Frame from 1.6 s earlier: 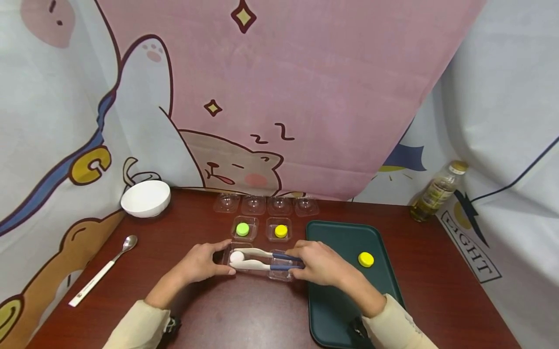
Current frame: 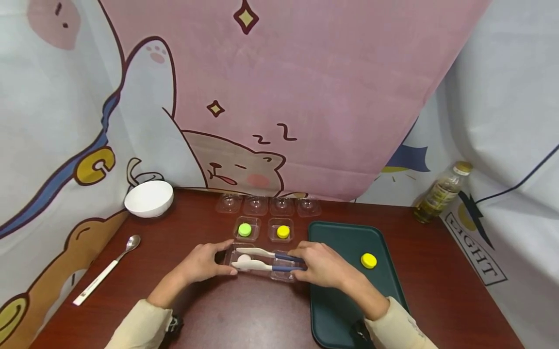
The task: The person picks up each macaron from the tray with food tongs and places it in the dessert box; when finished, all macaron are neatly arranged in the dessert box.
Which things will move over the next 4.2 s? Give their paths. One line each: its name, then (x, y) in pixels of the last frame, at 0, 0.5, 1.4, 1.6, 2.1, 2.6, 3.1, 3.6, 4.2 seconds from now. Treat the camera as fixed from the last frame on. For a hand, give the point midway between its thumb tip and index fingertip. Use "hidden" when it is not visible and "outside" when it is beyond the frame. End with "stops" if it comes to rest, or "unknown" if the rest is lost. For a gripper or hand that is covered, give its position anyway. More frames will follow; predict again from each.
blue and white food tongs: (290, 263) (313, 253) (375, 263) (388, 266) (408, 278) (418, 285) (419, 292) stops
left hand: (240, 256) (241, 256) (249, 240) (260, 242) (276, 251) (284, 259) (285, 263) stops
right hand: (295, 266) (320, 257) (383, 265) (395, 271) (417, 284) (428, 293) (429, 297) (428, 300) (426, 301)

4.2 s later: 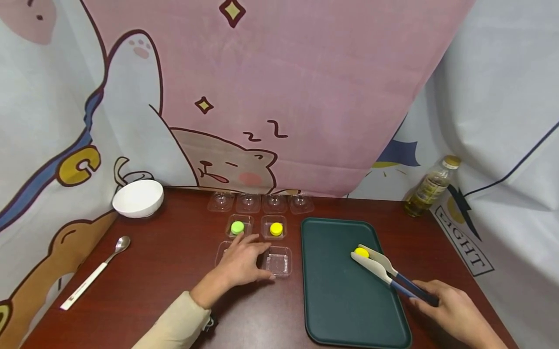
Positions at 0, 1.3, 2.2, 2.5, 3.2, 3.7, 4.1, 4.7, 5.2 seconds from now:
blue and white food tongs: (408, 286) (384, 267) (359, 267) (352, 268) (333, 271) stops
yellow macaron: (362, 253) (333, 237) (306, 243) (299, 246) (281, 255) (280, 259) stops
right hand: (417, 294) (391, 271) (364, 270) (357, 272) (339, 275) stops

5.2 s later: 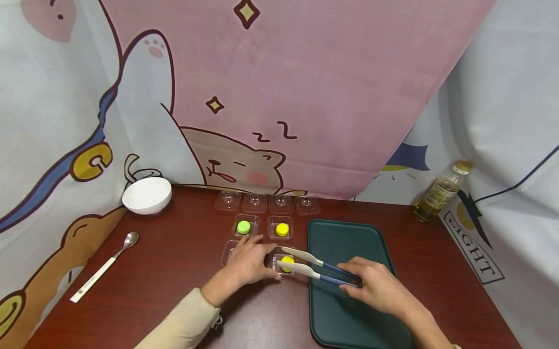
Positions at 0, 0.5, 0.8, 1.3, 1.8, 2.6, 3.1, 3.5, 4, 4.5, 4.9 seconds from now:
blue and white food tongs: (338, 274) (364, 263) (393, 253) (420, 252) (420, 251) (414, 255) stops
right hand: (344, 279) (373, 267) (400, 256) (430, 255) (429, 252) (423, 255) (420, 259) (420, 259) (420, 255) (413, 230) (377, 217)

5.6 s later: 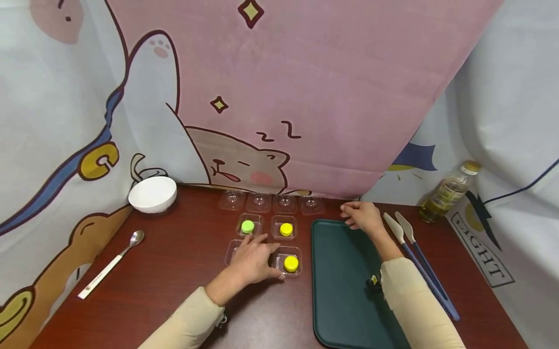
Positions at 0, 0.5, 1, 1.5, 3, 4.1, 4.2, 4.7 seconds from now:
clear domed plastic lid: (312, 206) (312, 206) (312, 206) (312, 205) (315, 209) (308, 217) stops
right hand: (348, 206) (341, 206) (336, 207) (331, 207) (336, 209) (331, 216) (330, 217) (329, 221)

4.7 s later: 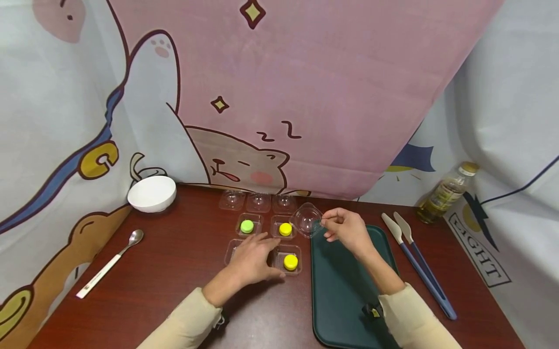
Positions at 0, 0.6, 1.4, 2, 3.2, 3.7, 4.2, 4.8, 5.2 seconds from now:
clear domed plastic lid: (307, 220) (300, 224) (296, 229) (298, 237) (292, 251) (290, 256) stops
left hand: (289, 257) (287, 218) (293, 228) (295, 231) (291, 251) (289, 256) stops
right hand: (328, 221) (322, 227) (315, 236) (314, 237) (306, 254) (303, 258) stops

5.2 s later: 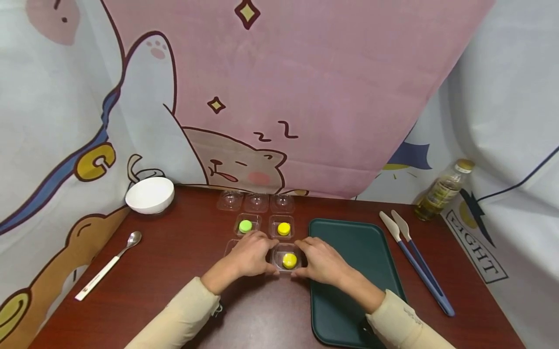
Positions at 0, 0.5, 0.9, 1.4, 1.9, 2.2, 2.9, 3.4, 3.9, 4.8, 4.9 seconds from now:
left hand: (284, 259) (285, 259) (284, 259) (284, 258) (274, 245) (257, 233) (238, 246) (240, 251) stops
right hand: (299, 260) (299, 261) (300, 261) (299, 261) (301, 240) (303, 221) (305, 200) (302, 205) (299, 208) (303, 202) (303, 202)

